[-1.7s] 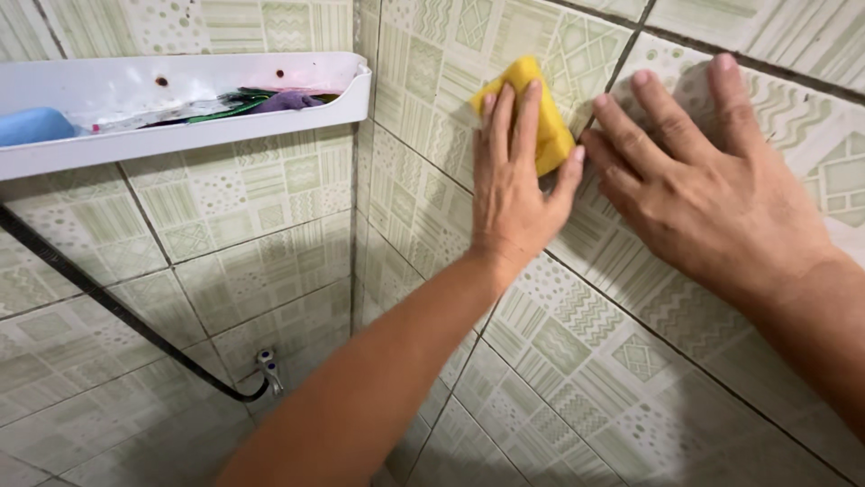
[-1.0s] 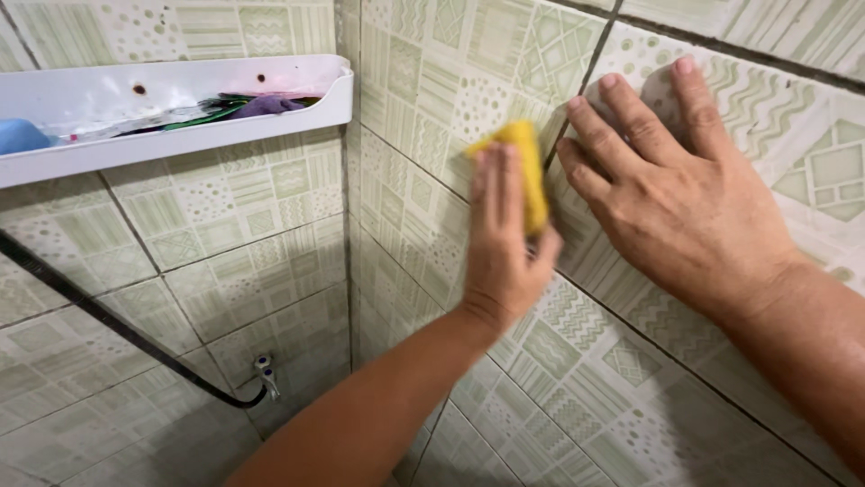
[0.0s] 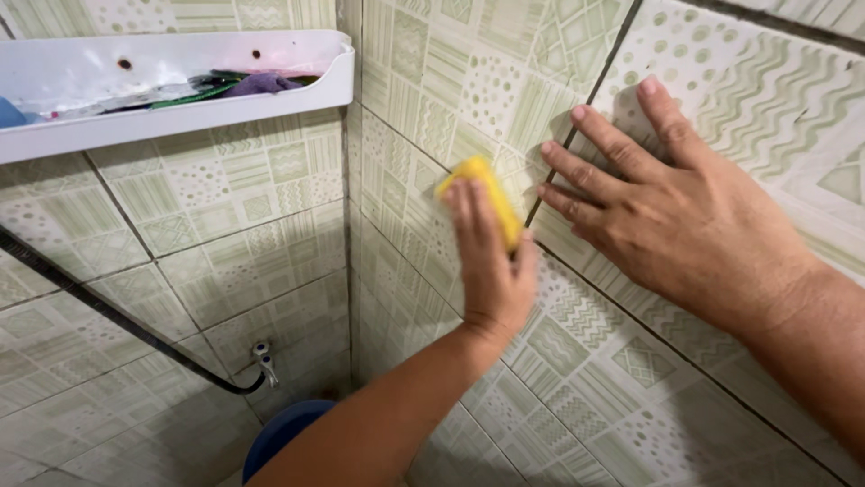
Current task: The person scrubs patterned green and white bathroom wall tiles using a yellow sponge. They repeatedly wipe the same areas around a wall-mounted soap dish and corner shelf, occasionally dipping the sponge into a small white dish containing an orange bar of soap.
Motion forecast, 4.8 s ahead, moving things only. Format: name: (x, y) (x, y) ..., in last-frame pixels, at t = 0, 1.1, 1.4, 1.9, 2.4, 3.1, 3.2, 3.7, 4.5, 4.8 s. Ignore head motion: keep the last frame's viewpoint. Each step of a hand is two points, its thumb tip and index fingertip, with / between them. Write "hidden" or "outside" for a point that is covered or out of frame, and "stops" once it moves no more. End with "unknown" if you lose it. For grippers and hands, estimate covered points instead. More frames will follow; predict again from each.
yellow sponge: (481, 203) (468, 202) (446, 149) (513, 188) (512, 207) (525, 191) (526, 184) (489, 245) (605, 204) (577, 246)
left hand: (521, 223)/(466, 175) (513, 224)/(459, 180) (479, 170)/(424, 135) (540, 221)/(508, 166) (546, 227)/(518, 168) (479, 195)/(512, 166) (475, 202)/(504, 175) (434, 217)/(468, 222) (542, 205)/(527, 143) (533, 209)/(518, 147)
right hand: (610, 241)/(543, 187) (611, 243)/(543, 200) (566, 257)/(512, 197) (556, 229)/(538, 132) (522, 236)/(498, 142) (529, 237)/(504, 154) (538, 227)/(501, 163) (513, 296)/(466, 250) (588, 254)/(556, 207) (590, 297)/(555, 245)

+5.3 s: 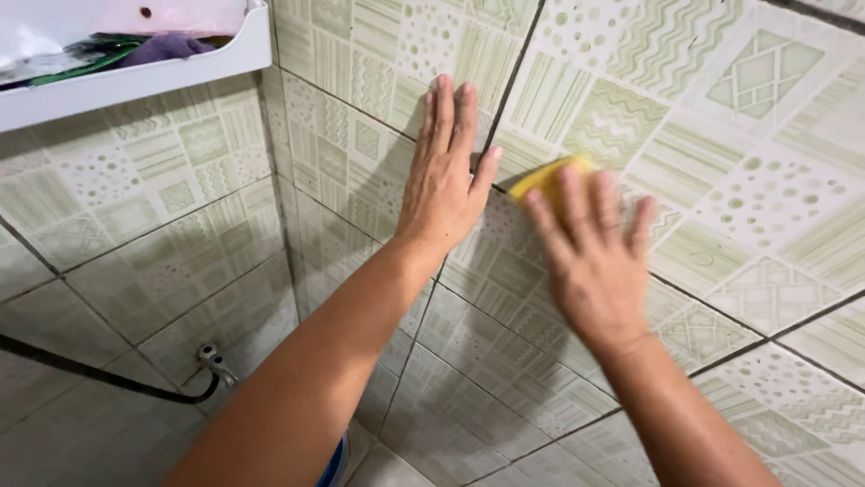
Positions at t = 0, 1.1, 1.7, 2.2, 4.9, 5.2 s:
yellow sponge: (557, 192) (630, 262) (632, 245) outside hidden hidden
left hand: (496, 149)/(466, 81) (537, 193)/(499, 87) (548, 217)/(494, 98) (549, 217)/(500, 97) (541, 200)/(514, 80) (547, 203)/(519, 62)
right hand: (570, 231)/(530, 182) (617, 288)/(605, 245) (608, 273)/(611, 227) (635, 23)/outside unknown

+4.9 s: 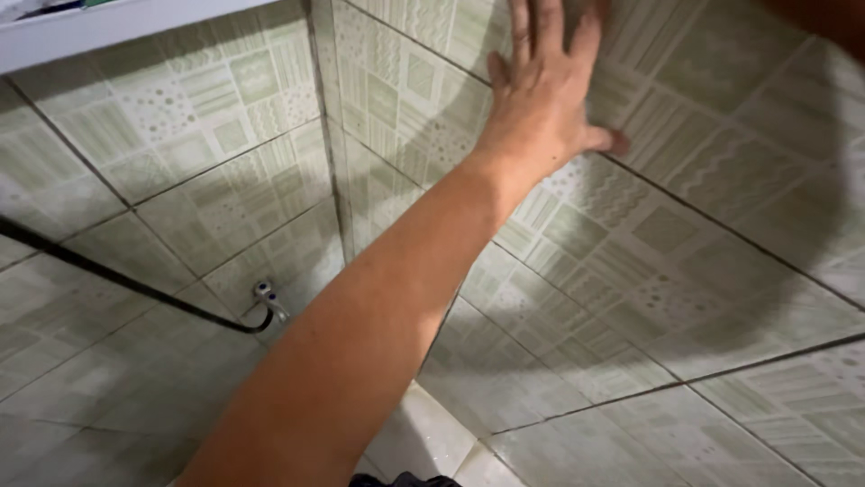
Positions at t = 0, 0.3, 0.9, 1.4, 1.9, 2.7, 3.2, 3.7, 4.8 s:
yellow sponge: hidden hidden outside outside (750, 79) (645, 75) outside outside hidden
left hand: (618, 149)/outside (627, 153)/outside (619, 146)/outside (619, 145)/outside (642, 144)/outside (622, 154)/outside (629, 145)/outside (619, 165)/outside (607, 169)/outside

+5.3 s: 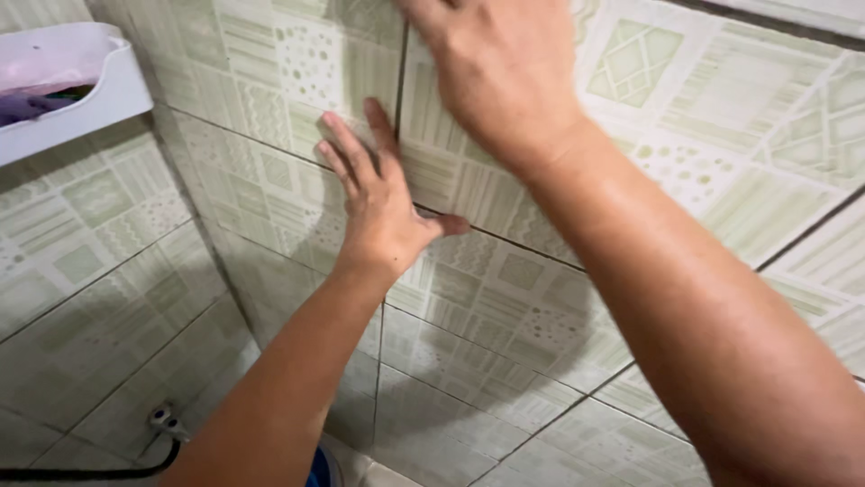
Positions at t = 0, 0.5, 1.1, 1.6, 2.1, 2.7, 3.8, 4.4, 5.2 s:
yellow sponge: hidden hidden (393, 36) (447, 28) (504, 46) (515, 78) (595, 37) (604, 93) (504, 110)
left hand: (468, 232)/(363, 108) (466, 232)/(359, 106) (466, 234)/(358, 109) (465, 227)/(359, 108) (468, 230)/(360, 109) (469, 227)/(363, 106) (508, 209)/(410, 86) (511, 212)/(417, 90) (457, 203)/(417, 86)
right hand: (440, 31)/outside (438, 41)/(401, 17) (472, 77)/(426, 33) (494, 79)/(449, 51) (532, 111)/(489, 77) (535, 137)/(487, 96) (591, 93)/(561, 44) (583, 145)/(555, 92) (516, 152)/(479, 110)

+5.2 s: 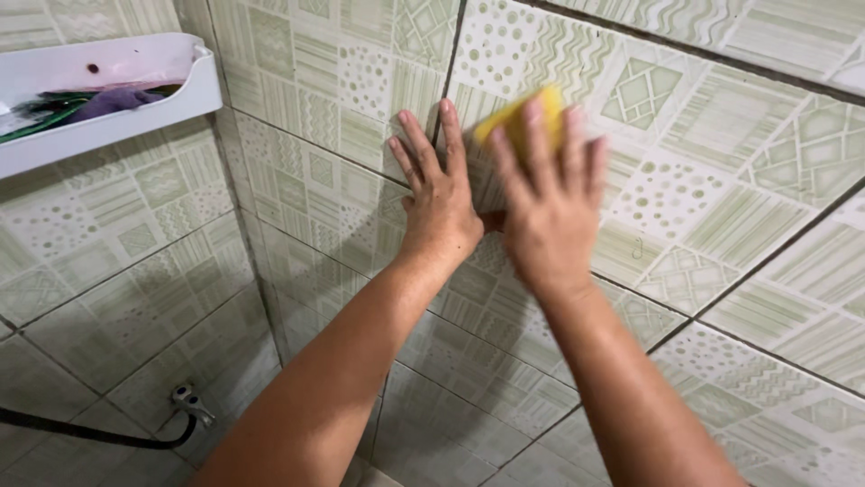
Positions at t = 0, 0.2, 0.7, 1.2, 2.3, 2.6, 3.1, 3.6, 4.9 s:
yellow sponge: (523, 129) (522, 184) (517, 176) (555, 155) (650, 148) (673, 189) (599, 216) (674, 92) (459, 19)
left hand: (470, 210)/(446, 99) (500, 218)/(446, 106) (497, 217)/(443, 103) (508, 223)/(438, 107) (549, 213)/(515, 88) (560, 208)/(519, 80) (550, 211)/(522, 86) (550, 173)/(504, 74) (515, 50)/outside
right hand: (530, 168)/(500, 125) (534, 225)/(502, 186) (518, 212)/(498, 177) (552, 194)/(527, 151) (619, 193)/(615, 142) (654, 221)/(642, 177) (599, 252)/(582, 211) (628, 137)/(640, 86) (591, 126)/(617, 45)

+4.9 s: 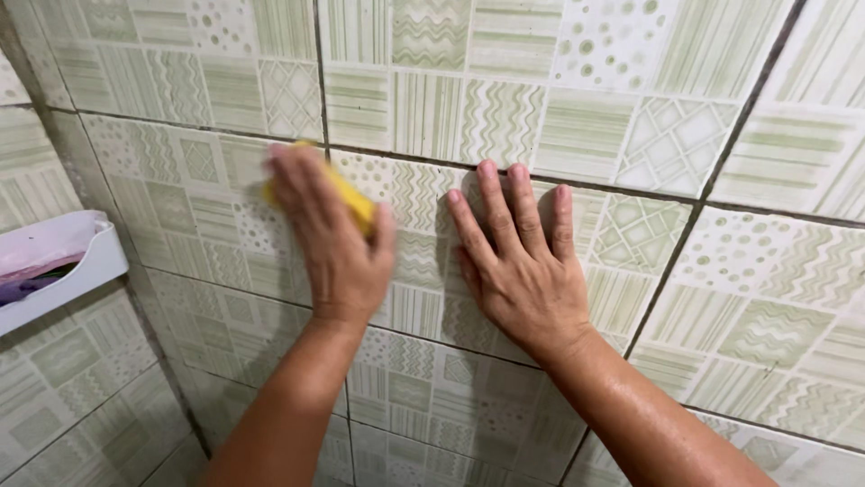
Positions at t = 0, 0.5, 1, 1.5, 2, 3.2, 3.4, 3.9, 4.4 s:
yellow sponge: (322, 192) (338, 203) (387, 236) (294, 257) (262, 306) (290, 269) (230, 230) (306, 285) (257, 251)
left hand: (381, 199)/(297, 153) (376, 217)/(316, 165) (423, 248)/(384, 193) (328, 252)/(254, 238) (275, 292)/(222, 296) (319, 269)/(259, 250) (259, 233)/(196, 216) (339, 286)/(278, 260) (287, 244)/(217, 230)
right hand: (460, 248)/(454, 187) (463, 247)/(456, 188) (462, 247)/(453, 187) (462, 246)/(455, 187) (460, 251)/(450, 186) (467, 251)/(457, 186) (468, 251)/(459, 185) (459, 254)/(455, 190) (441, 307)/(418, 240)

